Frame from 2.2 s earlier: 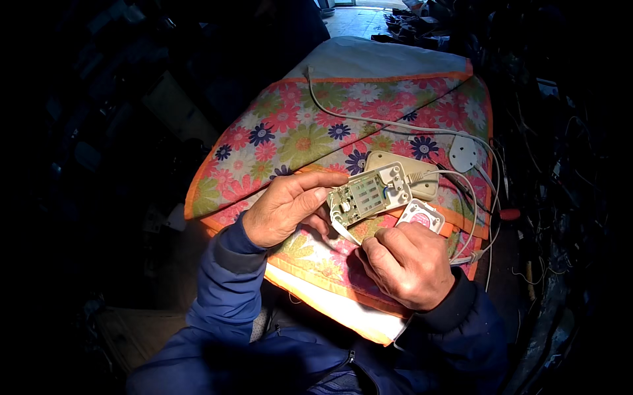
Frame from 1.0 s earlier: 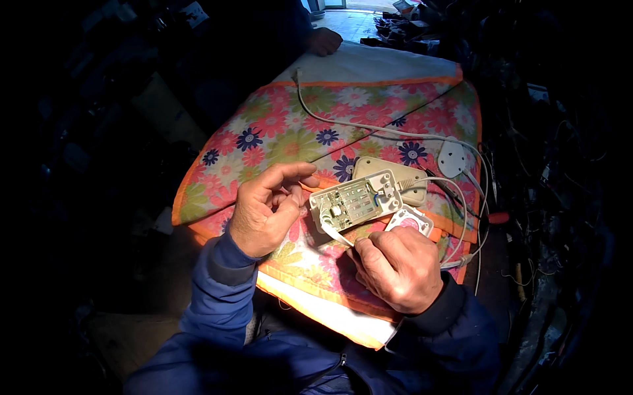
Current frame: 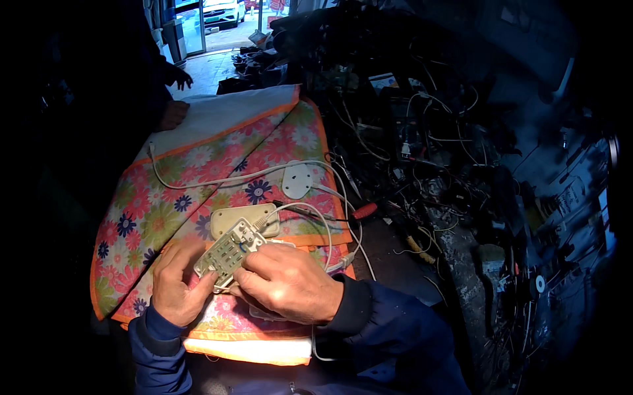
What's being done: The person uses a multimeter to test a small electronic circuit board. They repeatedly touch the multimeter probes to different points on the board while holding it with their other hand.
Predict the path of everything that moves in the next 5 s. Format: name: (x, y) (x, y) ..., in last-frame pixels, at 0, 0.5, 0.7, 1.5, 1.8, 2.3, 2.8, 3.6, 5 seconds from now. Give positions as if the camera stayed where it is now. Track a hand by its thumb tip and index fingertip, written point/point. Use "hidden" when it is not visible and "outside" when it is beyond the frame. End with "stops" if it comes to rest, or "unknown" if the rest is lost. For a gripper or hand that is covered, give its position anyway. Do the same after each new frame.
white and pink controller cover: (277, 247) (271, 284) stops
red multimeter probe: hidden hidden hidden hidden hidden (432, 173) (567, 173) (368, 224) (472, 147)
thin white cable with connectors: (425, 101) (425, 101) (441, 115) (452, 98) (496, 122) (473, 187) stops
red-handled screwdriver: (362, 212) (362, 212) (362, 212) (362, 212) (362, 212) (362, 212) (362, 212) (362, 212) (378, 204)
metal scissors: (339, 168) (339, 168) (339, 168) (339, 168) (339, 168) (339, 168) (339, 168) (339, 168) (393, 212)
left hand: (207, 274)/(202, 248) (206, 281)/(198, 261) (208, 279)/(200, 259) (204, 283)/(197, 262) (202, 285)/(195, 262) (203, 277)/(197, 258) (202, 281)/(196, 260) (206, 280)/(203, 256) (371, 224)/(370, 214)
right hand: (247, 288)/(249, 277) (454, 173)/(453, 172) (444, 168)/(454, 158) (453, 120)/(457, 126) (518, 167)/(522, 165) (429, 170)/(433, 164) (579, 127)/(571, 120) (376, 223)/(381, 221) (456, 147)/(450, 152)

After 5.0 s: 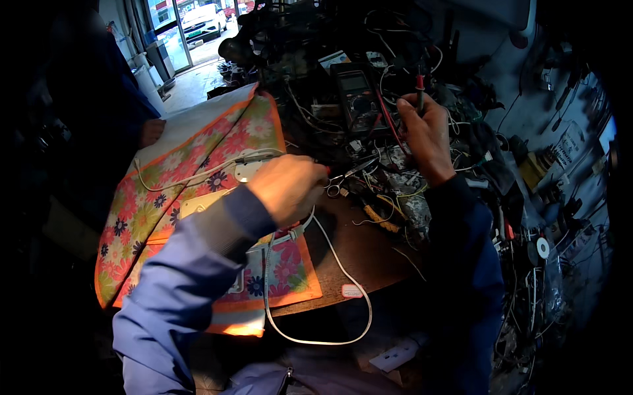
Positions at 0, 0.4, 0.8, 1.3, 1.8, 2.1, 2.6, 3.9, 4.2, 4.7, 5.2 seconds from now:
open white controller with circuit board: hidden (191, 244) (191, 244) (191, 244) (191, 244) (191, 244) (191, 244) (191, 244) (191, 244) (196, 243) (206, 233)
red multimeter probe: (420, 97) (433, 100) (431, 102) (505, 90) (557, 96) (555, 98) (540, 109) (186, 195) (203, 197) (242, 230) (245, 196)
black multimeter probe: hidden hidden hidden hidden (350, 163) (337, 140) (267, 75) (174, 180) (182, 197) (186, 217) (194, 203)
red-handled screwdriver: (324, 171) (324, 171) (324, 170) (324, 170) (320, 159) (317, 152) (312, 140) stops
metal scissors: (346, 178) hidden hidden hidden (321, 151) (321, 151) (321, 151) hidden hidden hidden hidden
left hand: (318, 191)/(317, 181) (330, 182)/(320, 171) (325, 165)/(324, 140) (313, 180)/(319, 178) (342, 177)/(342, 174) (333, 134)/(341, 133) (266, 66)/(272, 53) (178, 201)/(182, 175) (186, 222)/(189, 223) (192, 243)/(187, 240) (206, 225)/(203, 224)
right hand: (401, 100)/(398, 107) (416, 106)/(415, 112) (410, 106)/(407, 111) (496, 63)/(465, 80) (587, 94)/(547, 60) (560, 92)/(532, 61) (500, 74)/(477, 49) (173, 173)/(175, 170) (187, 183)/(187, 157) (238, 243)/(236, 223) (238, 195)/(237, 186)

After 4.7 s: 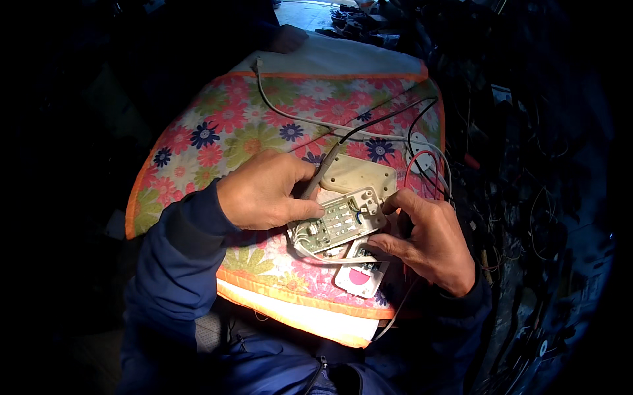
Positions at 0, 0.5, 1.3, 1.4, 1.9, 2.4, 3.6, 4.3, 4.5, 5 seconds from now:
open white controller with circuit board: (338, 221) (351, 210) (343, 235) (344, 236) (343, 239) (330, 231) (329, 241) (333, 248) stops
white and pink controller cover: (364, 268) (364, 268) (364, 268) (364, 268) (364, 268) (364, 268) (375, 239) (420, 242) stops
red multimeter probe: (394, 225) (403, 185) (459, 223) (435, 227) (455, 268) (385, 265) (375, 300) (394, 284) (402, 281) (398, 279)
black multimeter probe: (320, 172) (340, 160) (335, 163) (335, 164) (339, 169) (338, 162) (336, 180) (343, 177) stops
left hand: (319, 210)/(304, 199) (346, 195)/(338, 190) (339, 198)/(339, 193) (341, 201)/(341, 195) (344, 216)/(344, 207) (338, 207)/(336, 196) (332, 227)/(331, 217) (345, 223)/(346, 214) stops
right hand: (379, 237)/(389, 214) (395, 178)/(400, 169) (473, 196)/(457, 195) (454, 210)/(447, 207) (433, 255)/(430, 237) (361, 255)/(360, 244) (351, 287)/(359, 265) (368, 270)/(369, 257) (376, 267)/(372, 257) (373, 266)/(371, 261)

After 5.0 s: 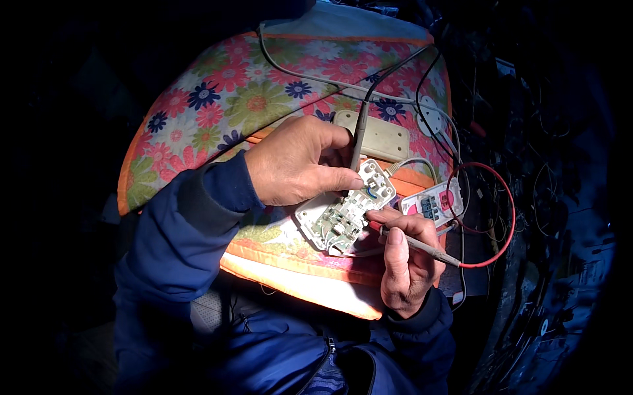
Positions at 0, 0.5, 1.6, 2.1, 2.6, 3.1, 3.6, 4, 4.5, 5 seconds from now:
open white controller with circuit board: (353, 208) (353, 209) (350, 211) (347, 210) (337, 206) (343, 207) (343, 208) (343, 211) (344, 210) (342, 216)
red multimeter probe: (415, 244) (416, 244) (406, 238) (397, 234) (369, 233) (401, 234) (517, 128) (506, 123) (521, 163) (426, 206)
black multimeter probe: (359, 138) (361, 141) (364, 144) (362, 144) (333, 160) (333, 155) (333, 161) (329, 163) (337, 164) (360, 150)
left hand: (355, 184)/(353, 174) (356, 186)/(354, 176) (357, 189)/(350, 181) (353, 188)/(349, 179) (333, 189)/(334, 180) (336, 190)/(337, 182) (336, 192)/(332, 183) (337, 195)/(333, 186) (338, 193)/(335, 183) (355, 193)/(350, 183)
right hand: (389, 230)/(386, 225) (388, 231)/(384, 225) (378, 226)/(379, 220) (367, 227)/(373, 218) (351, 224)/(358, 219) (383, 225)/(383, 221) (519, 130)/(519, 121) (507, 129)/(506, 117) (527, 128)/(504, 141) (399, 202)/(393, 199)

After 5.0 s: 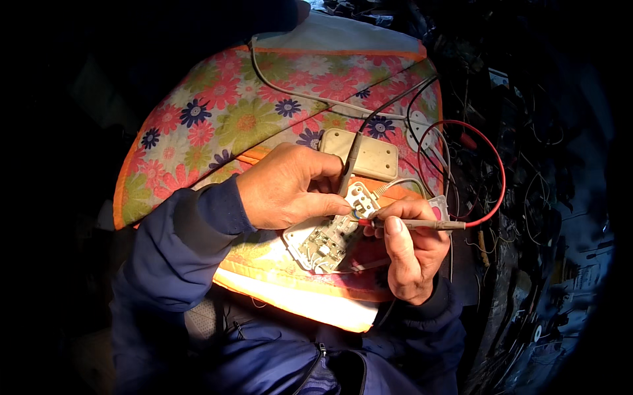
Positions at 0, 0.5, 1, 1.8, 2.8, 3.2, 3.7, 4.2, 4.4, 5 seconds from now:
open white controller with circuit board: (331, 232) (333, 233) (333, 233) (329, 234) (324, 228) (323, 228) (324, 228) (324, 228) (319, 228) (335, 233)
red multimeter probe: (413, 224) (396, 241) (397, 241) (393, 243) (360, 237) (366, 233) (362, 235) (361, 237) (359, 237) (413, 240)
black multimeter probe: (349, 168) (357, 167) (357, 166) (345, 177) (325, 178) (324, 178) (325, 179) (327, 179) (319, 180) (352, 169)
left hand: (344, 210)/(340, 200) (350, 210)/(338, 200) (349, 212)/(340, 200) (342, 211)/(335, 200) (326, 211)/(326, 204) (326, 211)/(325, 203) (325, 212)/(325, 204) (328, 212)/(329, 205) (332, 211)/(329, 203) (347, 213)/(341, 202)
right hand: (387, 220)/(381, 217) (363, 233)/(367, 235) (364, 233)/(366, 235) (355, 235)/(360, 235) (337, 231)/(343, 232) (344, 229)/(346, 227) (339, 231)/(348, 230) (338, 233)/(347, 232) (347, 230)/(349, 230) (380, 231)/(379, 232)

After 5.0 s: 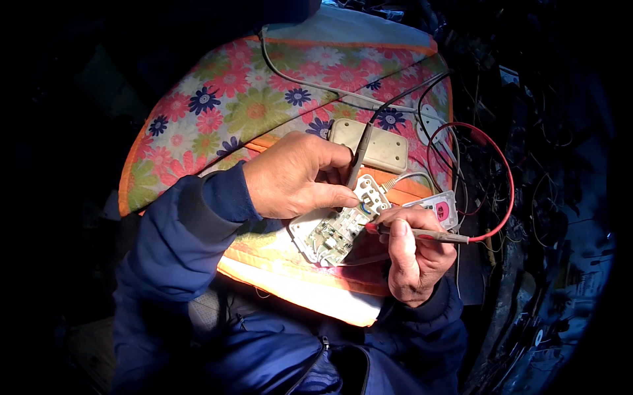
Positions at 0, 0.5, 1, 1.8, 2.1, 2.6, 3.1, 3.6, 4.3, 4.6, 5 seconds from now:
red multimeter probe: (419, 234) (414, 234) (412, 234) (387, 230) (382, 229) (410, 236) (409, 235) (391, 235) (409, 235) stops
black multimeter probe: (359, 159) (363, 161) (364, 166) (342, 174) (341, 175) (365, 172) (364, 174) (345, 181) (364, 176) (370, 177) (364, 176)
left hand: (353, 203)/(347, 192) (357, 208)/(358, 195) (357, 212)/(356, 201) (345, 212)/(349, 204) (345, 213)/(346, 204) (353, 214)/(350, 200) (352, 214)/(350, 202) (345, 218)/(346, 205) (354, 218)/(349, 206) (356, 217)/(352, 204) (359, 218)/(347, 204)
right hand: (386, 223)/(385, 224) (385, 225)/(380, 227) (383, 225)/(377, 231) (368, 227)/(365, 228) (364, 224)/(362, 227) (379, 230)/(373, 233) (380, 228)/(374, 233) (368, 233)/(367, 240) (378, 229)/(372, 232) stops

